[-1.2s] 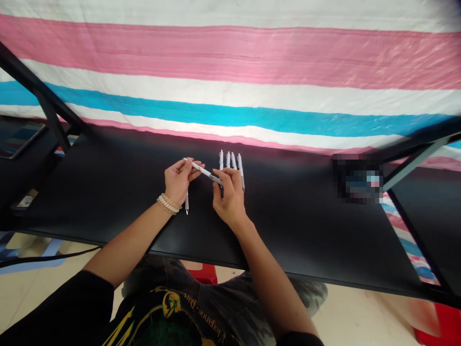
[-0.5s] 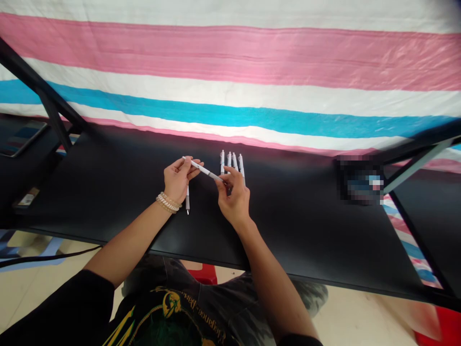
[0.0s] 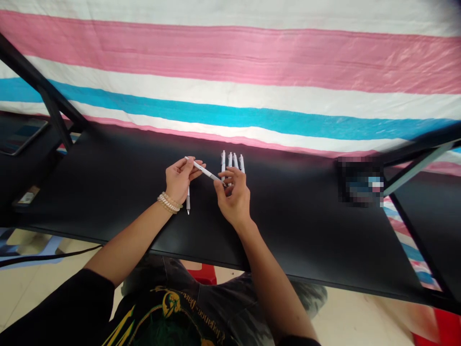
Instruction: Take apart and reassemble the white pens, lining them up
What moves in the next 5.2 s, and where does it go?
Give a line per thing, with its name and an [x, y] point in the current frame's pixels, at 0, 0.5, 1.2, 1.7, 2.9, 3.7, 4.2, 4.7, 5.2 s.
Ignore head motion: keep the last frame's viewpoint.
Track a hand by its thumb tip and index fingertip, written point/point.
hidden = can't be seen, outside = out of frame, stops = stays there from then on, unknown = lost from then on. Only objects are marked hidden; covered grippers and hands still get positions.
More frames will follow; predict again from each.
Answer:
white pen with grey grip: [205, 171] [183, 179] [184, 183] [247, 164] [247, 175] stops
white pen with grey grip: [188, 196] [188, 196] [188, 196] [188, 196] [199, 181] [204, 172] stops
left hand: [194, 157]/[196, 159] [176, 149]/[186, 155] [172, 152]/[185, 158] [194, 162]/[192, 155] [193, 157]/[195, 157] [192, 157]/[194, 158] [192, 157]/[194, 158] [195, 158]/[197, 159] [185, 154]/[189, 156]
right hand: [220, 180]/[224, 169] [210, 186]/[216, 171] [204, 192]/[209, 174] [245, 175]/[250, 162] [202, 195]/[199, 186] [214, 181]/[212, 174] [213, 181]/[213, 174] [214, 181]/[211, 171] [221, 180]/[214, 176]

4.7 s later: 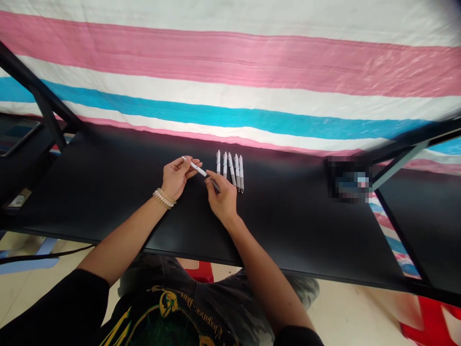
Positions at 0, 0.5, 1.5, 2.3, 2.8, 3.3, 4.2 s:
white pen with grey grip: [200, 170] [200, 168] [204, 174] [198, 170] [197, 171] [179, 184] [193, 179]
left hand: [191, 158]/[192, 159] [181, 154]/[185, 155] [195, 160]/[196, 162] [187, 156]/[190, 159] [188, 157]/[190, 159] [176, 154]/[180, 160] [189, 156]/[196, 166]
right hand: [209, 180]/[206, 170] [216, 179]/[210, 174] [212, 181]/[213, 170] [212, 180]/[212, 176] [211, 180]/[209, 176] [212, 178]/[211, 177] [196, 194]/[194, 185]

